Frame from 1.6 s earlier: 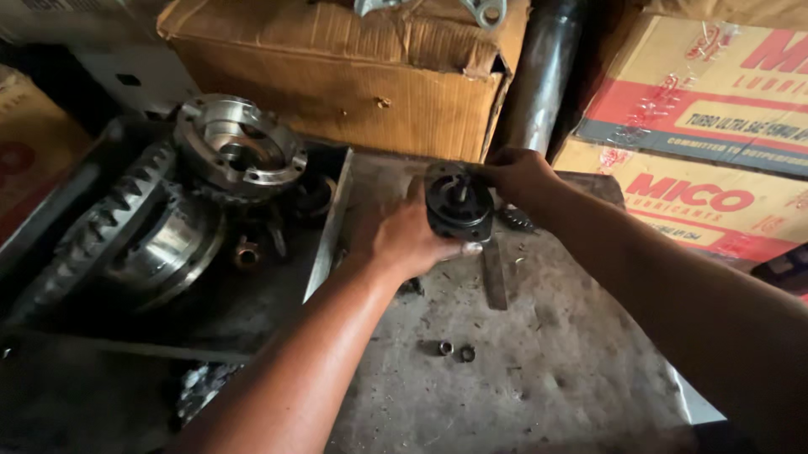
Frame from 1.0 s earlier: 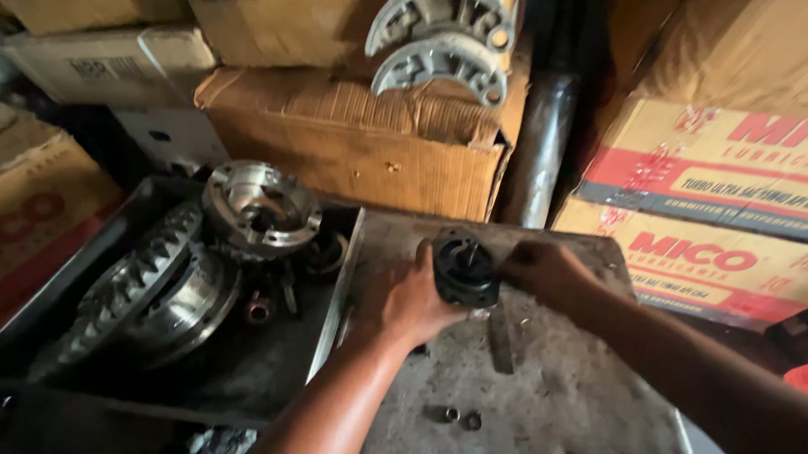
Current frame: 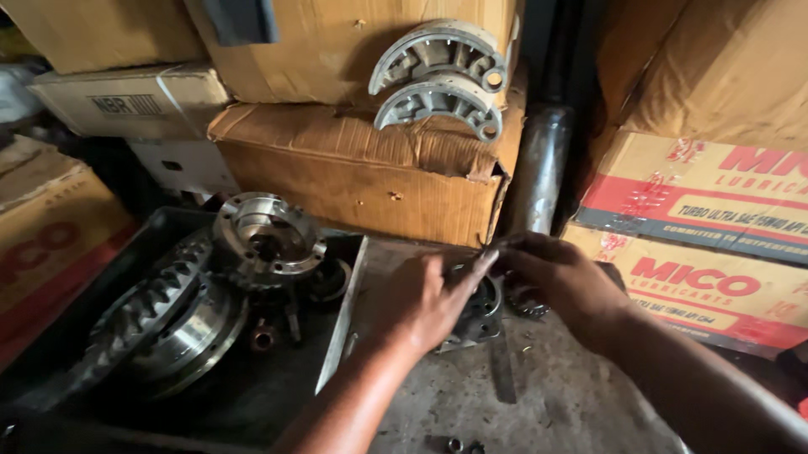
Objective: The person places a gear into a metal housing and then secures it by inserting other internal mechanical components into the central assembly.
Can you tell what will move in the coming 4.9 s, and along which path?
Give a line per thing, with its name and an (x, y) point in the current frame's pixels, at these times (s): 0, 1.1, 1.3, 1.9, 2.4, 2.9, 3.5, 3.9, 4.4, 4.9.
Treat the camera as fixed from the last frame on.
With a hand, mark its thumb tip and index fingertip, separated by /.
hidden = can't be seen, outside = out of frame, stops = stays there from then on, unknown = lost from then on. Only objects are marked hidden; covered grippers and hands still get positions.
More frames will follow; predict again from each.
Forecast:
black metal pump housing with shaft: (477, 309) (477, 308) (466, 304) (471, 303) (468, 311) (458, 320) (469, 311) (471, 306) (476, 307) (473, 285)
dark cleaning rag: hidden hidden hidden hidden (540, 289) (455, 297) (485, 301) (478, 315) (503, 310) (464, 285)
thin metal scraper blade: (491, 248) (481, 262) (495, 293) (490, 289) (412, 305) hidden hidden hidden hidden hidden
left hand: (471, 279)/(462, 248) (471, 346)/(473, 334) (469, 346)/(473, 326) (457, 334)/(453, 331) (408, 328)/(391, 318) (477, 370)/(437, 266) (491, 363)/(434, 268) (497, 359)/(440, 264) (496, 359)/(437, 266) (493, 332)/(444, 261)
right hand: (512, 251)/(495, 253) (497, 286)/(478, 262) (517, 325)/(487, 296) (495, 298)/(499, 286) (528, 302)/(530, 283) (462, 310)/(446, 280) (502, 313)/(488, 289) (491, 334)/(477, 324) (498, 322)/(497, 310) (461, 321)/(460, 306)

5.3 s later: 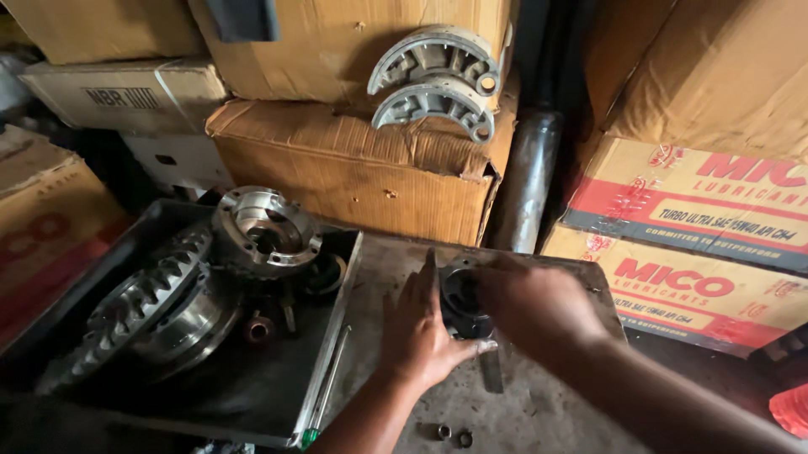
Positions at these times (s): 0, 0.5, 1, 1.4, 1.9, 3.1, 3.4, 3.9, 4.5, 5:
black metal pump housing with shaft: (463, 300) (445, 311) (461, 300) (464, 313) (464, 313) (467, 301) (466, 298) (466, 304) (463, 314) (466, 311)
dark cleaning rag: (477, 289) (443, 304) (485, 300) (460, 242) (383, 220) (429, 292) stops
thin metal scraper blade: hidden hidden hidden hidden (394, 373) (500, 291) (498, 289) (496, 301) (496, 293) (497, 289)
left hand: (487, 350)/(424, 251) (479, 348)/(426, 259) (484, 353)/(427, 255) (472, 278)/(445, 217) (384, 195)/(378, 213) (444, 295)/(416, 296) (465, 315)/(429, 288) (465, 318)/(440, 288) (463, 323)/(432, 291) (465, 319)/(430, 275)
right hand: (487, 297)/(485, 285) (465, 321)/(467, 314) (502, 323)/(492, 310) (496, 228)/(467, 226) (406, 384)/(405, 368) (496, 298)/(499, 293) (496, 292)/(502, 308) (500, 299)/(503, 309) (500, 302)/(504, 306) (497, 299)/(494, 303)

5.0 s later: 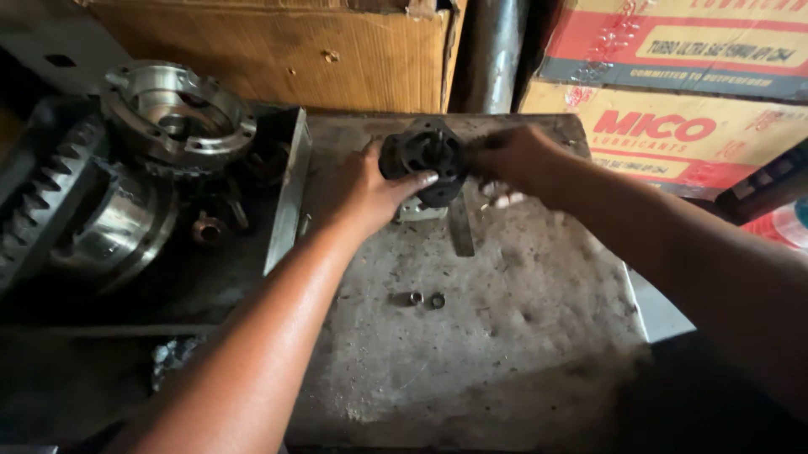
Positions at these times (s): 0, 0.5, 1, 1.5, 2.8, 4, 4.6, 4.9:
black metal pump housing with shaft: (431, 168) (429, 168) (422, 162) (423, 160) (420, 157) stops
thin metal scraper blade: (470, 149) (463, 147) (462, 146) (463, 145) (459, 148) (450, 133) hidden hidden
left hand: (434, 182)/(393, 140) (439, 194)/(386, 135) (434, 189)/(394, 135) (432, 186)/(379, 131) (431, 187)/(370, 125) (428, 189)/(374, 124) stops
right hand: (470, 158)/(468, 166) (462, 149)/(470, 162) (462, 153)/(466, 161) (458, 147)/(473, 169) (453, 154)/(463, 162) (456, 137)/(459, 138) (465, 199)/(437, 141) (447, 233)/(435, 137)

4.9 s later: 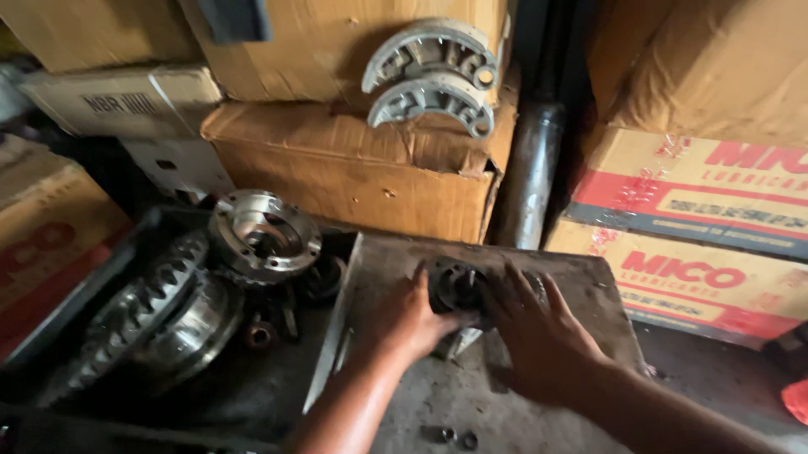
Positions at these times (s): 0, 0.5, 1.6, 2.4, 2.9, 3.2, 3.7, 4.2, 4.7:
right hand: (486, 368)/(478, 279) (493, 311)/(485, 293) (490, 314)/(490, 304) (494, 302)/(493, 300) (492, 360)/(484, 300) (502, 337)/(482, 295) (489, 322)/(478, 295) (495, 319)/(485, 286) (499, 310)/(487, 280)

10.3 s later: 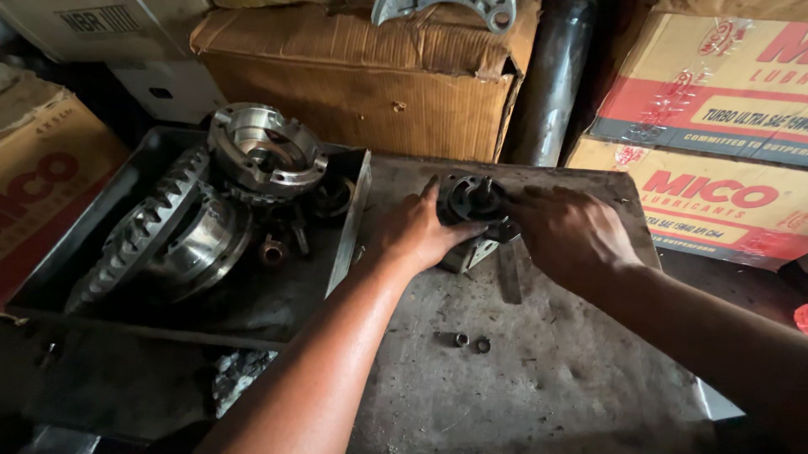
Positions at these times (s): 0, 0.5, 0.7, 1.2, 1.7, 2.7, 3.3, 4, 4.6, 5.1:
thin metal scraper blade: (504, 198) (504, 193) (501, 192) (504, 193) hidden hidden hidden (498, 195) (499, 215) (515, 200)
right hand: (528, 218)/(508, 201) (528, 214)/(512, 197) (531, 223)/(508, 199) (533, 218)/(509, 203) (519, 213)/(501, 198) (514, 215)/(497, 194) (526, 211)/(516, 206) (516, 217)/(506, 212) (528, 225)/(513, 215) (518, 205)/(526, 201)

